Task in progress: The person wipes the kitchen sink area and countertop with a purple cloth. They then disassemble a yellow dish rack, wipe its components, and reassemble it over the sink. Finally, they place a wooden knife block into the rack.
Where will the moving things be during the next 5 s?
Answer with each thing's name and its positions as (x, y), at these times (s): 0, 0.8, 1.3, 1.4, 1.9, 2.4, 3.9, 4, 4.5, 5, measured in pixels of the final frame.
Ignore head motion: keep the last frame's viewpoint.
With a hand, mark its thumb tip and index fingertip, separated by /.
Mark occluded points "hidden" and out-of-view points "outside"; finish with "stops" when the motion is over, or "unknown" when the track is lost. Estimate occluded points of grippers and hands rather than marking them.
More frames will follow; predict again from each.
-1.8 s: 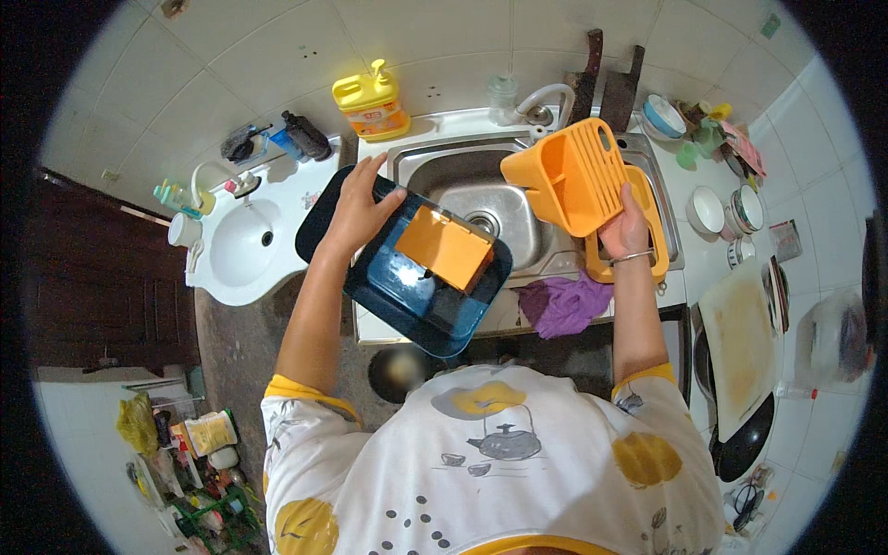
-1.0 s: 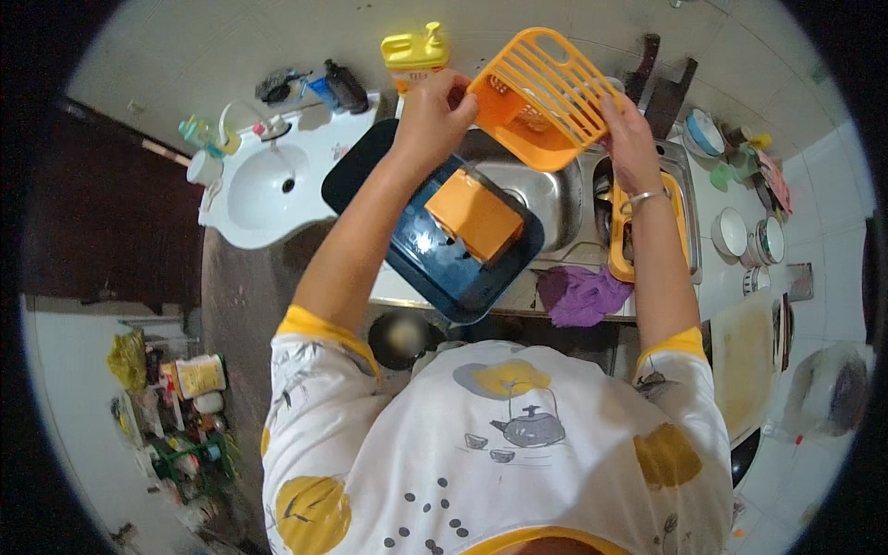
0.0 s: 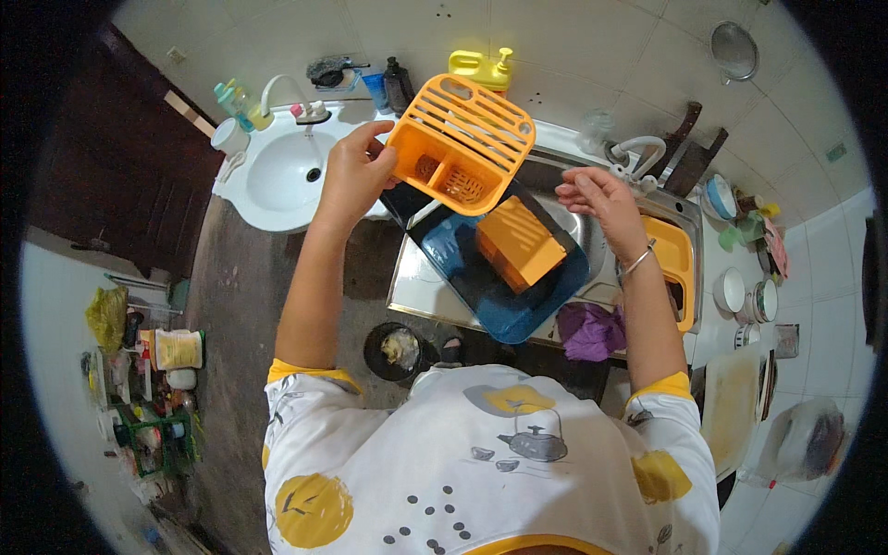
orange slotted knife and utensil holder: (461, 144) (440, 183) (446, 198) (447, 200) (454, 177) (498, 153) (600, 177) (616, 189) (564, 120) (412, 89)
orange rack lid with tray and opening: (666, 271) (666, 271) (666, 271) (666, 271) (666, 271) (666, 271) (650, 275) (661, 274) (690, 236) (649, 171)
left hand: (391, 148)/(395, 130) (382, 212)/(383, 200) (393, 184)/(383, 169) (397, 181)/(387, 165) (401, 158)/(396, 145) (430, 117)/(448, 129) (541, 135)/(561, 142) (564, 148)/(580, 157) (487, 101)/(514, 92) (317, 116)/(341, 97)
right hand: (579, 174)/(564, 175) (476, 173)/(477, 162) (481, 181)/(481, 178) (480, 181)/(480, 178) (495, 161)/(489, 150) (544, 153)/(547, 138) (673, 295)/(682, 293) (686, 296)/(694, 293) (722, 272)/(735, 258) (666, 214)/(659, 208)

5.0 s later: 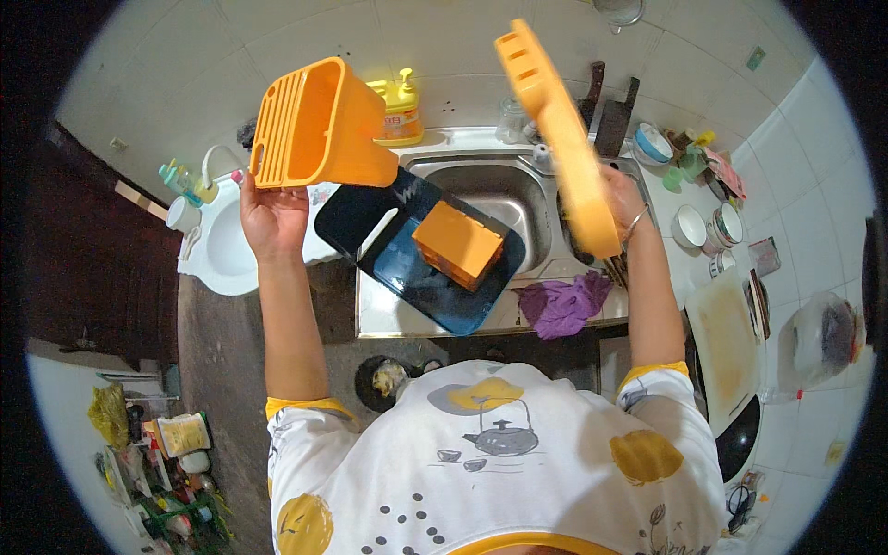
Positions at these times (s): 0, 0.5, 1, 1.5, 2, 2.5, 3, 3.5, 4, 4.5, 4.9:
orange slotted knife and utensil holder: (319, 129) (302, 136) (286, 145) (268, 145) (331, 119) (407, 95) (416, 120) (387, 119) (277, 106) (309, 137) (303, 137)
orange rack lid with tray and opening: (562, 139) (600, 151) (581, 130) (507, 127) (502, 108) (503, 73) (463, 101) (451, 164) (430, 205) (433, 228) (422, 235)
left hand: (246, 174)/(261, 152) (235, 185)/(246, 164) (224, 195)/(236, 171) (216, 199)/(224, 179) (286, 144)/(273, 124) (409, 124)/(405, 114) (372, 113)/(373, 96) (326, 114)/(347, 112) (247, 130)/(244, 116) (286, 167)/(281, 152) (287, 171)/(281, 154)
right hand: (589, 173)/(583, 170) (583, 186)/(553, 188) (569, 170)/(548, 172) (542, 158)/(530, 154) (544, 148)/(547, 135) (529, 132)/(540, 124) (584, 121)/(594, 112) (567, 113)/(566, 115) (550, 176)/(537, 183) (539, 217)/(536, 221) (531, 224)/(527, 230)

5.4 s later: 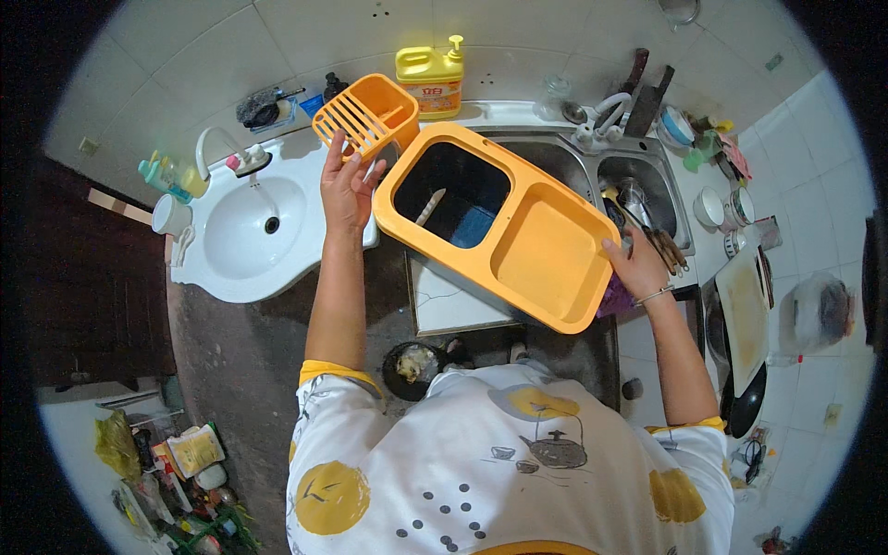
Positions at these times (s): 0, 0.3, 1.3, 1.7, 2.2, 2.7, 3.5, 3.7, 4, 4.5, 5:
orange slotted knife and utensil holder: (366, 119) (373, 137) (373, 65) (506, 98) (541, 79) (514, 103) (565, 113) (583, 115) (601, 124) (648, 192) (626, 209)
orange rack lid with tray and opening: (497, 226) (501, 228) (507, 246) (507, 246) (500, 248) (495, 246) (495, 243) (490, 246) (498, 246) (496, 250) (496, 257)
dark blue rack bin with orange compartment: (461, 215) (461, 215) (461, 215) (461, 215) (430, 234) (429, 239) (430, 237) (423, 239) (414, 236) (404, 243) (392, 252)
left hand: (358, 155)/(344, 131) (370, 176)/(355, 151) (334, 151)/(311, 108) (450, 147)/(403, 83) (408, 183)/(374, 168) (394, 195)/(386, 198) (391, 216)/(378, 207) (393, 209)/(378, 205) (415, 151)/(407, 152) (404, 161)/(402, 170) (391, 175)/(385, 173)
right hand: (609, 239)/(624, 236) (617, 229)/(587, 237) (629, 136)/(603, 139) (588, 93)/(569, 83) (585, 80)/(570, 82) (566, 84)/(559, 80) (610, 122)/(601, 121) (629, 131)/(618, 129) (649, 143)/(638, 139) (673, 218)/(668, 214) (634, 240)/(634, 239)

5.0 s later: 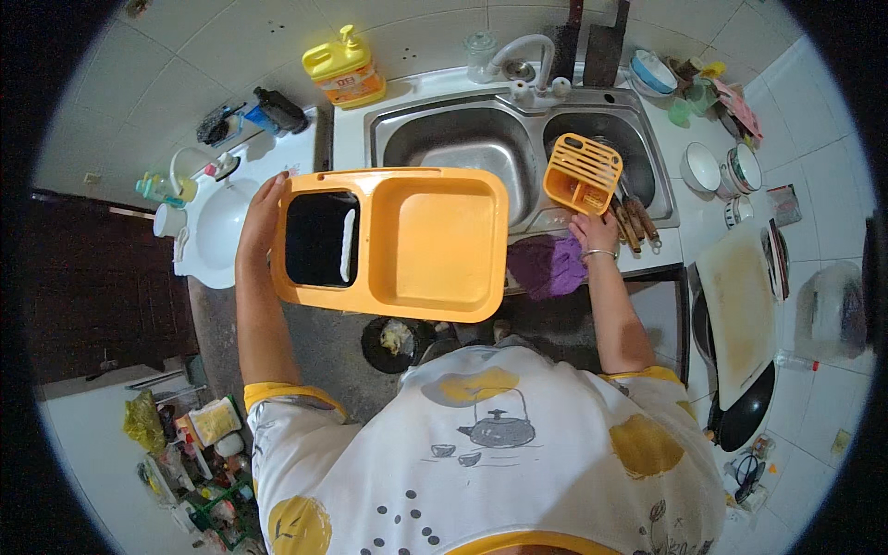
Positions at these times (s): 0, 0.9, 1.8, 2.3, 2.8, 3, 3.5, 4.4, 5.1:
orange slotted knife and utensil holder: (583, 175) hidden (532, 177) stops
orange rack lid with tray and opening: (384, 243) (423, 217) (431, 224) (435, 222) (440, 212) (437, 214) (439, 205) (430, 219) (431, 212)
dark blue rack bin with orange compartment: (327, 240) (382, 246) (377, 249) (383, 249) (387, 243) stops
left hand: (283, 180)/(290, 175) (314, 186)/(312, 187) (313, 195)/(311, 205) (315, 199)/(314, 204) (322, 195)/(317, 205) (321, 194)/(319, 203) (322, 190)/(327, 191) (317, 191)/(314, 203) (318, 186)/(323, 192)
right hand: (593, 211)/(597, 209) (515, 158)/(534, 171) (515, 163)/(529, 166) (523, 158)/(541, 157) (526, 150)/(538, 147) (524, 150)/(534, 145) (525, 144)/(534, 139) (521, 150)/(535, 158) (513, 154)/(535, 163)

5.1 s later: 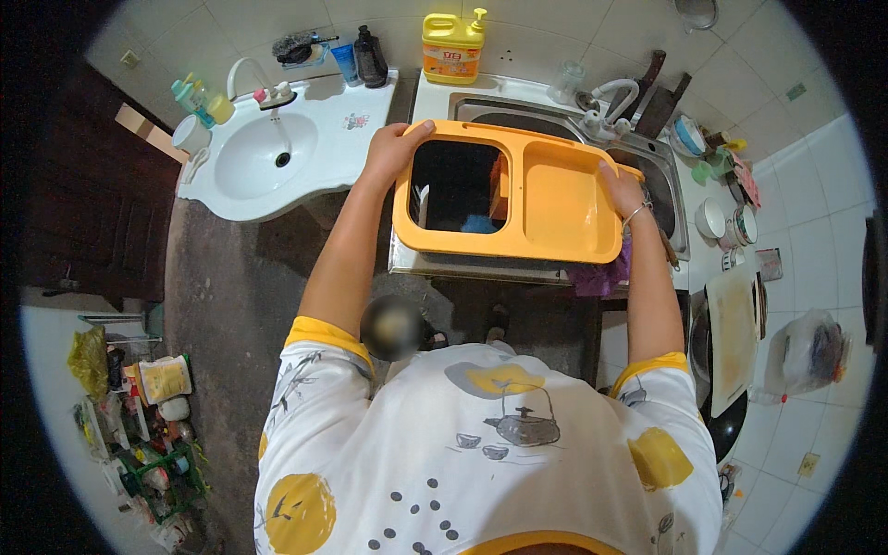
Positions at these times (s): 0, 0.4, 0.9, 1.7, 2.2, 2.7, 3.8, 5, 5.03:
orange rack lid with tray and opening: (511, 191) (509, 193) (510, 185) (496, 176) (544, 208) (517, 220) (483, 210) stops
dark blue rack bin with orange compartment: (469, 198) (468, 201) (486, 255) (496, 252) (522, 123) (478, 221) (443, 224) stops
left hand: (432, 126)/(421, 138) (425, 122)/(431, 132) (412, 114)/(426, 123) (378, 121)/(395, 122) (456, 230)/(415, 168) (410, 220)/(389, 180) (384, 192)/(377, 163) (368, 189)/(356, 166) (363, 189)/(354, 169)
right hand: (598, 161)/(604, 176) (630, 177)/(608, 183) (618, 200)/(598, 200) (595, 179)/(593, 181) (634, 201)/(641, 188) (608, 206)/(610, 189) (589, 204)/(594, 200) (575, 192)/(589, 194) (574, 192)/(590, 195)

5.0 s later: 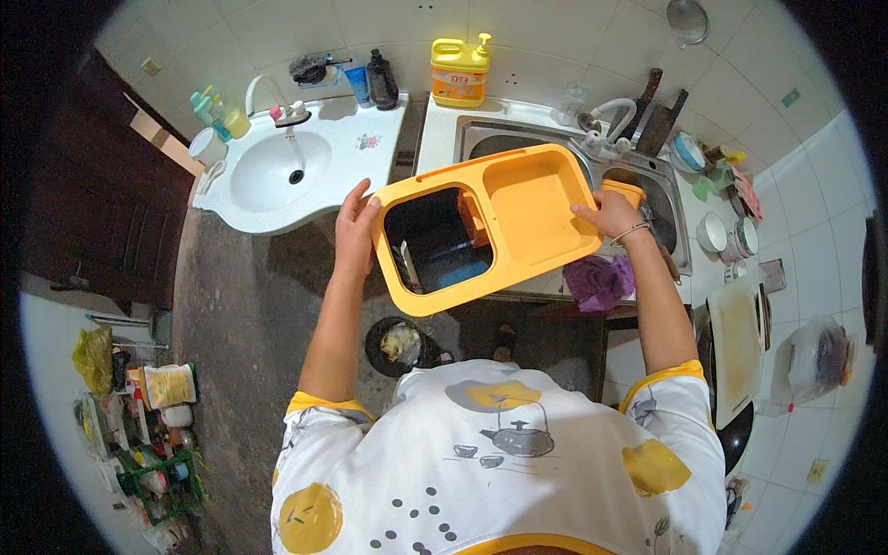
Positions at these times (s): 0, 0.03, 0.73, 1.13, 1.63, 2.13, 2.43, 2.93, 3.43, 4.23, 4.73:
orange rack lid with tray and opening: (486, 226) (486, 226) (486, 228) (487, 228) (494, 227) (503, 232) (510, 234) (479, 202) (491, 194) (493, 198) (494, 188)
dark blue rack bin with orange compartment: (447, 243) (447, 242) (449, 246) (448, 247) (454, 246) (491, 273) (508, 280) (495, 256) stops
left hand: (379, 204)/(369, 183) (376, 204)/(367, 185) (415, 191)/(402, 189) (415, 191)/(400, 194) (417, 194)/(404, 194) (446, 257)/(430, 231) (467, 287)/(450, 255) (423, 252)/(408, 224) (436, 245)/(433, 228) (446, 250)/(429, 240) (437, 244)/(427, 231)
right hand: (576, 209)/(590, 211) (576, 209)/(591, 212) (581, 185)/(577, 195) (582, 184)/(577, 194) (604, 246)/(590, 248) (575, 231)/(565, 220) (552, 249)/(552, 222) (510, 170)/(487, 141) (542, 260)/(540, 231) (558, 229)/(558, 205) (571, 214)/(575, 225)

